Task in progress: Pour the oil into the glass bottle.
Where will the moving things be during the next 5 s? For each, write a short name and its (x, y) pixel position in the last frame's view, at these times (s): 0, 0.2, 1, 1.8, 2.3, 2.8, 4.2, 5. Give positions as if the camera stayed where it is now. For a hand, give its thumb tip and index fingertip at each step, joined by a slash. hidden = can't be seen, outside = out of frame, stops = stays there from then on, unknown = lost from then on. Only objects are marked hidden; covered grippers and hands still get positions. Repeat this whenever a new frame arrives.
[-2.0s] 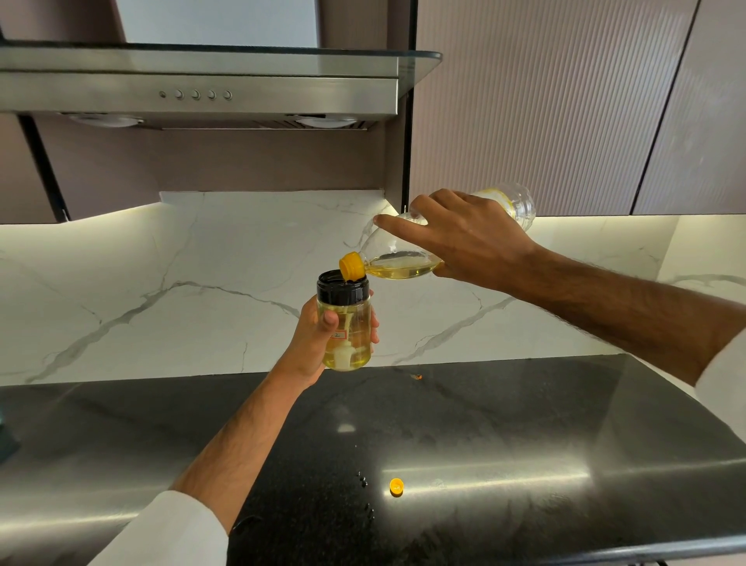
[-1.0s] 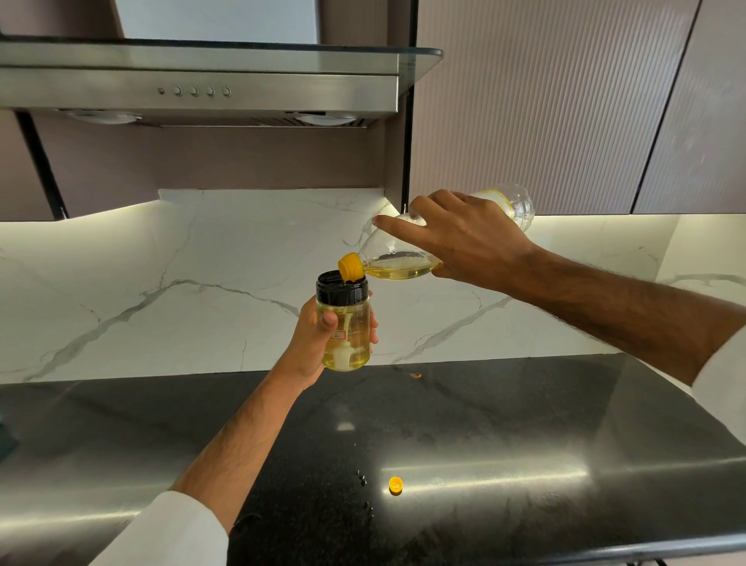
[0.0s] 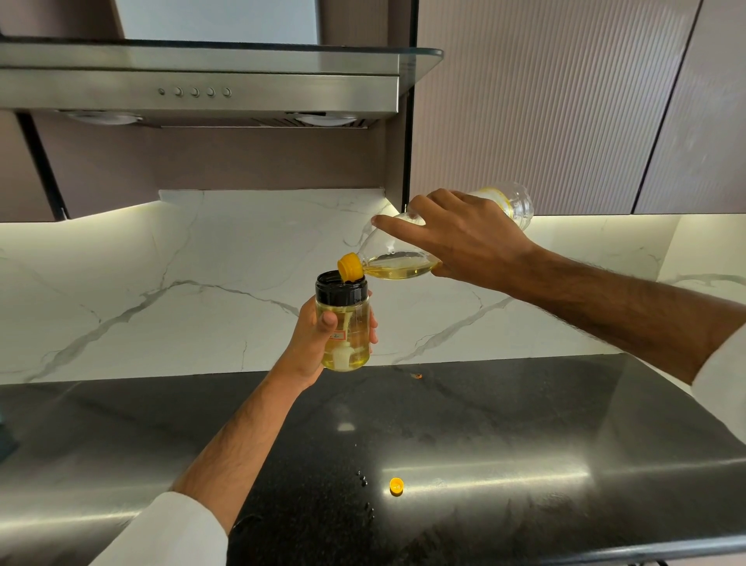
plastic oil bottle with yellow spout: (438, 236) (438, 235) (438, 234) (438, 236) (438, 241) (437, 244) (435, 252) (439, 258)
right hand: (442, 268)/(390, 207) (442, 268)/(390, 208) (442, 269)/(391, 208) (442, 270)/(390, 208) (443, 276)/(393, 212) (440, 278)/(392, 213) (436, 293)/(396, 220) (430, 295)/(401, 222)

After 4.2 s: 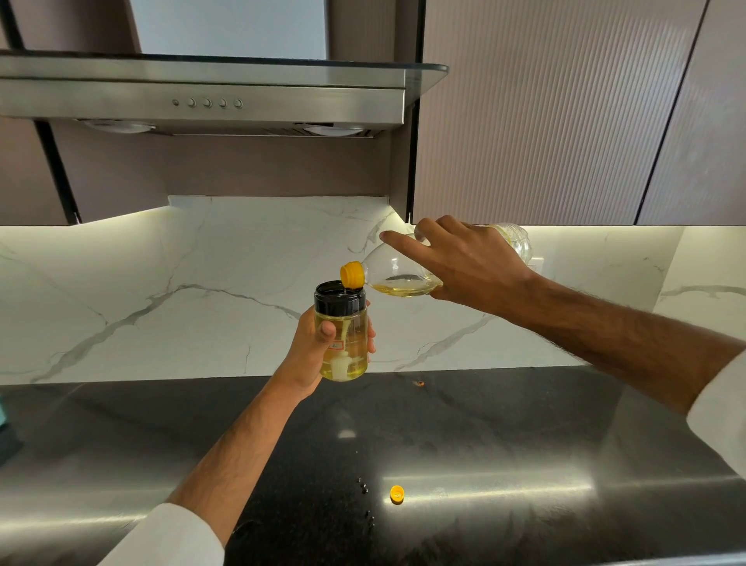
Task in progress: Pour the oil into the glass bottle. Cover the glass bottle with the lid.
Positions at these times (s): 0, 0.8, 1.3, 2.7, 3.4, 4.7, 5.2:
small glass bottle with black rim: (342, 333) (343, 333) (344, 331) (302, 386) (240, 394) (264, 453) (266, 457)
plastic oil bottle with yellow spout: (438, 260) (443, 266) (445, 278) (386, 398) (309, 412) (307, 426) (307, 426)
left hand: (342, 319)/(365, 302) (344, 320)/(364, 303) (349, 319)/(365, 302) (326, 378)/(300, 365) (259, 393)/(246, 379) (280, 475)/(267, 443) (281, 480)/(270, 446)
right hand: (439, 300)/(400, 228) (433, 303)/(405, 231) (421, 308)/(411, 232) (363, 407)/(379, 348) (281, 418)/(313, 380) (318, 487)/(328, 465) (314, 505)/(316, 494)

